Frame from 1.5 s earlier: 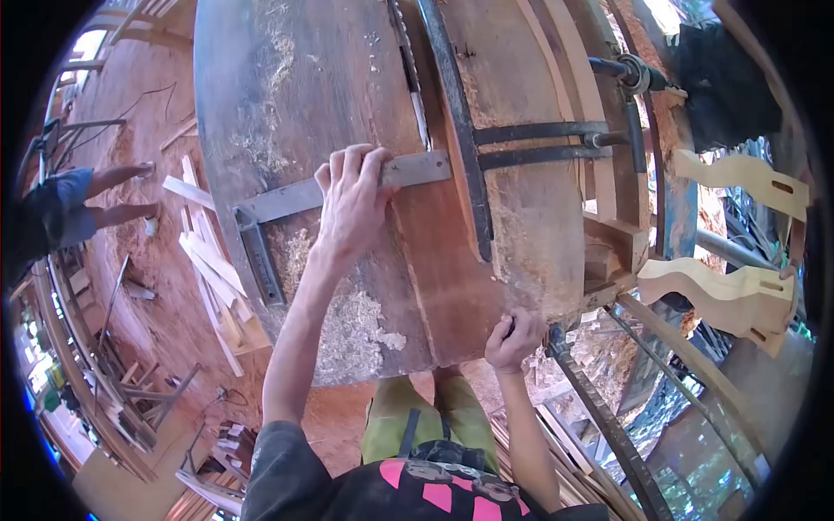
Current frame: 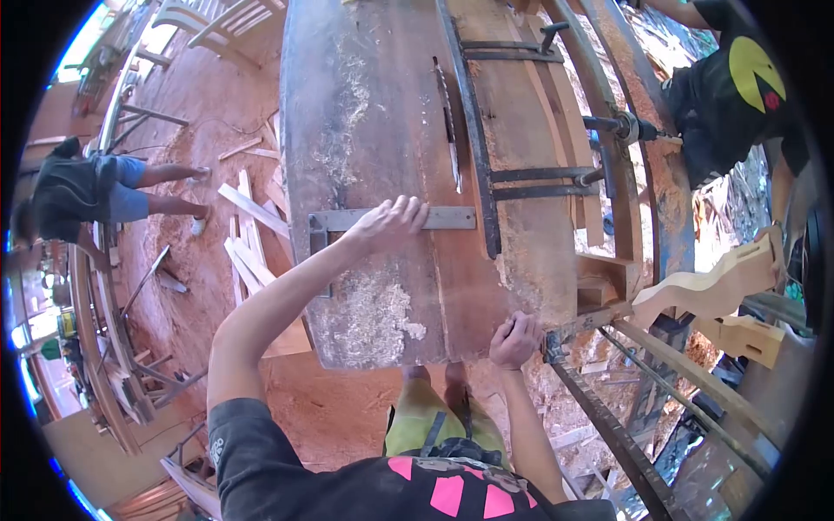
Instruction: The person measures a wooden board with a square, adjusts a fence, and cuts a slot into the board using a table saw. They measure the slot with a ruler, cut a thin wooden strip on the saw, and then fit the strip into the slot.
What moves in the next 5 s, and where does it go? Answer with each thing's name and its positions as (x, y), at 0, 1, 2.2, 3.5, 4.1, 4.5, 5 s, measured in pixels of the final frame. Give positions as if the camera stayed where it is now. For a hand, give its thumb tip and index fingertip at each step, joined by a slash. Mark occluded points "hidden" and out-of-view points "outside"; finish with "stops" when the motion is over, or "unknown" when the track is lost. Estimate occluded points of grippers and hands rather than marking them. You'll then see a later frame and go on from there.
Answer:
steel try square with black handle: (354, 220) (358, 231) (356, 222) (381, 199) stops
left hand: (409, 226)/(419, 201) (423, 253)/(425, 225) (434, 224)/(426, 204) (458, 189)/(451, 171) stops

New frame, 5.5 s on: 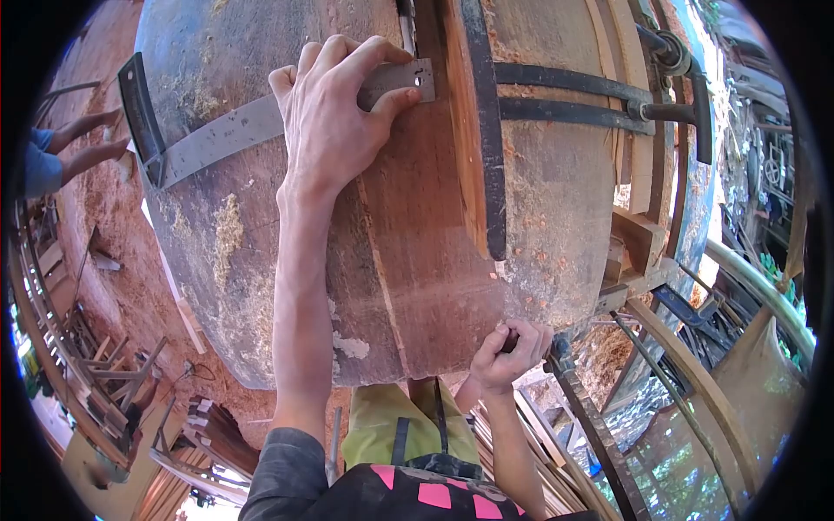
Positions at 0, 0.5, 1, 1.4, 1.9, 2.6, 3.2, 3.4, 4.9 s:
steel try square with black handle: (245, 126) (247, 125) (231, 128) (233, 132) (228, 133) (230, 138) (231, 135) (229, 137) (256, 117)
metal T-handle clamp screw: (698, 115) (698, 115) (682, 109) (695, 131) (706, 119) stops
left hand: (411, 93)/(398, 59) (411, 91)/(401, 59) (405, 92)/(394, 59) (401, 91)/(392, 56) (396, 91)/(384, 56) (389, 87)/(383, 54) (391, 90)/(384, 56) (391, 89)/(386, 56) (406, 93)/(398, 60)
right hand: (505, 326)/(510, 323) (573, 320)/(591, 305) (678, 76)/(688, 101) (683, 147)/(695, 128) (717, 42)/(697, 31) unknown

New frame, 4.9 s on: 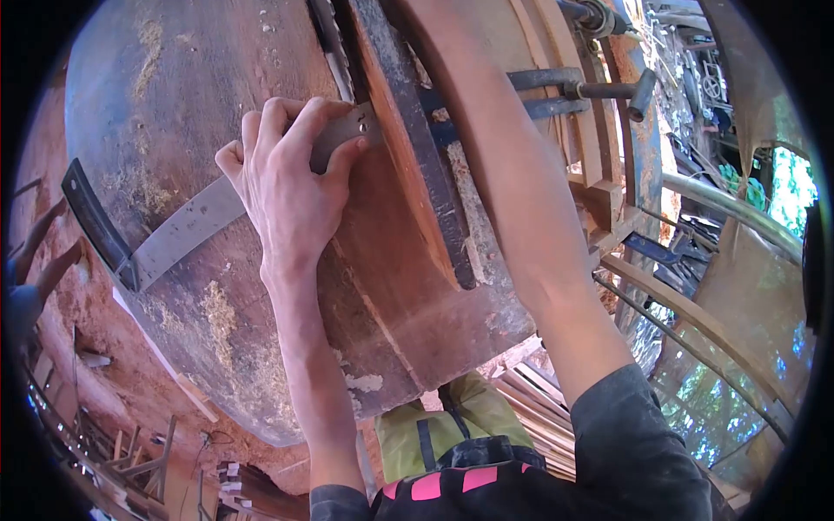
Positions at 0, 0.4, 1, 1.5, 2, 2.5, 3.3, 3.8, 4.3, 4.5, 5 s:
steel try square with black handle: (215, 206) (217, 206) (218, 208) (220, 208) (220, 209) (217, 207) (210, 214) (207, 215) (207, 216) (196, 221) (199, 221)
saw fence with slotted metal arms: (384, 59) (388, 68) (386, 65) (383, 67) (384, 66) (378, 60) (359, 25) stops
metal T-handle clamp screw: (640, 94) (640, 94) (640, 94) (640, 94) (640, 94) (640, 94) (638, 96) (619, 93) (618, 87) (628, 92) (628, 86)
right hand: outside (427, 156)/(439, 193) (343, 314)/(372, 320) (339, 308)/(370, 315) (344, 323)/(377, 326) (572, 205)/(559, 235) (667, 136)/(660, 85) (632, 65)/(631, 62) (634, 57)/(624, 53) (670, 111)/(654, 65) (628, 94)/(632, 71)

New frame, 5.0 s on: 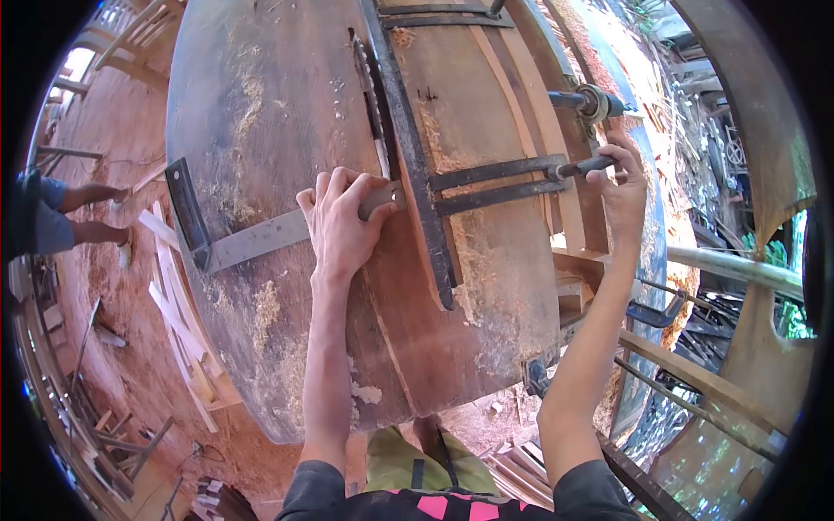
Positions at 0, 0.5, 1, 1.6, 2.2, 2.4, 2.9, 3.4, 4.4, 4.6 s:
steel try square with black handle: (278, 232) (282, 232) (284, 231) (181, 268) (178, 263) (180, 259) (180, 21) (254, 51) (273, 42) (273, 43)
metal T-handle clamp screw: (599, 163) (588, 165) (590, 162) (583, 174) (585, 168) (585, 166) (579, 148) (536, 100) (527, 89) (527, 89)
left hand: (389, 207)/(380, 183) (389, 208)/(381, 184) (391, 205)/(380, 183) (257, 207)/(236, 190) (258, 201)/(235, 184) (255, 197)/(233, 182) outside (341, 34)/(343, 13) (344, 38)/(346, 18) (340, 41)/(340, 21)
right hand: (581, 169)/(593, 150) (581, 142)/(562, 134) (599, 137)/(616, 142) (579, 195)/(582, 173) (572, 175)/(574, 170) (570, 169)/(572, 172) (570, 154)/(580, 163) (549, 148)/(534, 108) (368, 66)/(362, 48) (368, 67)/(362, 49)

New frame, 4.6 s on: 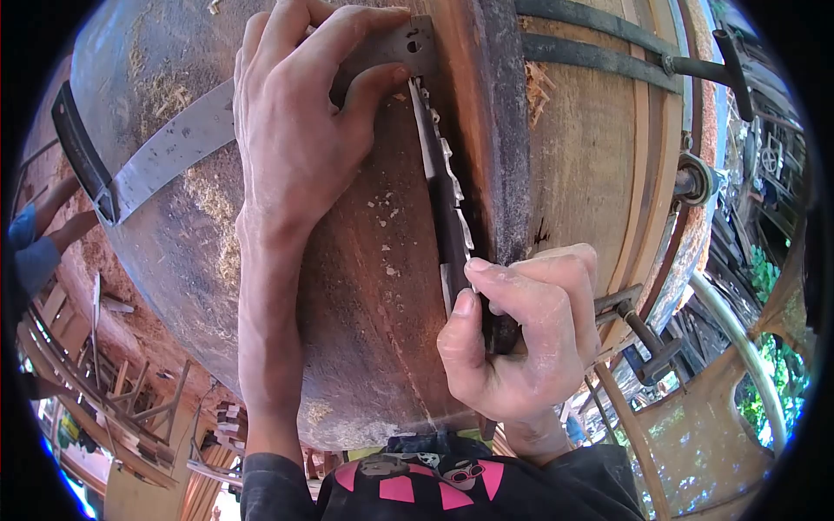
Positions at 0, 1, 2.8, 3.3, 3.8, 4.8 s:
circular saw blade: (450, 208) (451, 211) (448, 232) stops
left hand: (382, 77)/(384, 21) (399, 78)/(399, 16) (393, 64)/(390, 15) unknown
right hand: (475, 291)/(476, 267) (476, 327)/(483, 322) outside unknown

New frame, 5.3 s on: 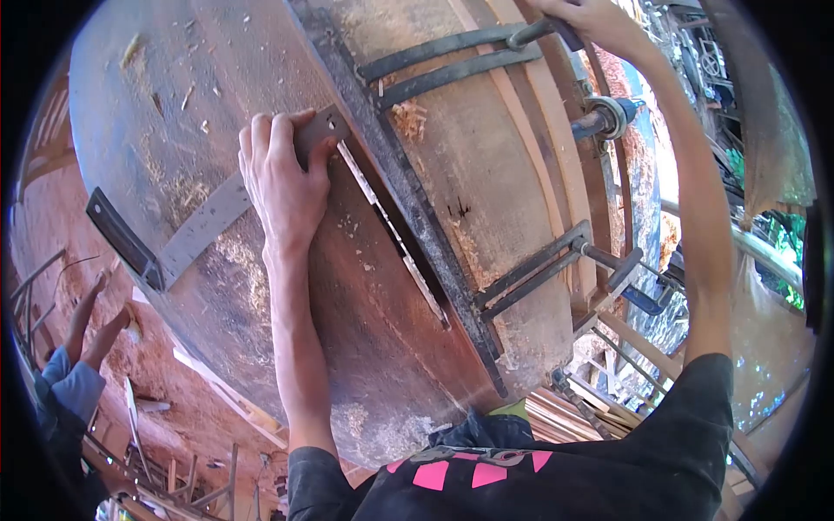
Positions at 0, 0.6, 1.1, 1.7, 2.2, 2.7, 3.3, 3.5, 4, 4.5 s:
steel try square with black handle: (227, 203) (199, 335) (214, 365) (216, 363) (217, 361) (346, 386) (364, 379) (373, 378) (380, 380) (387, 383)
metal T-handle clamp screw: (560, 25) (546, 25) (554, 23) (552, 20) (554, 21) (567, 42) hidden hidden hidden hidden
left hand: (326, 139)/(308, 115) (260, 250)/(235, 233) (302, 291)/(270, 271) (302, 296)/(266, 270) (300, 291)/(270, 272) (443, 343)/(425, 333) (440, 334)/(426, 331) (439, 332)/(427, 331) (438, 329)/(432, 326) (441, 334)/(441, 332)
right hand: (532, 3)/(543, 20) (549, 2)/outside (537, 22)/(557, 21) (535, 7)/(542, 19) (535, 4)/outside (521, 228)/(541, 192) (503, 236)/(522, 195) (442, 334)/(453, 303) (447, 345)/(454, 312) (457, 354)/(461, 327)

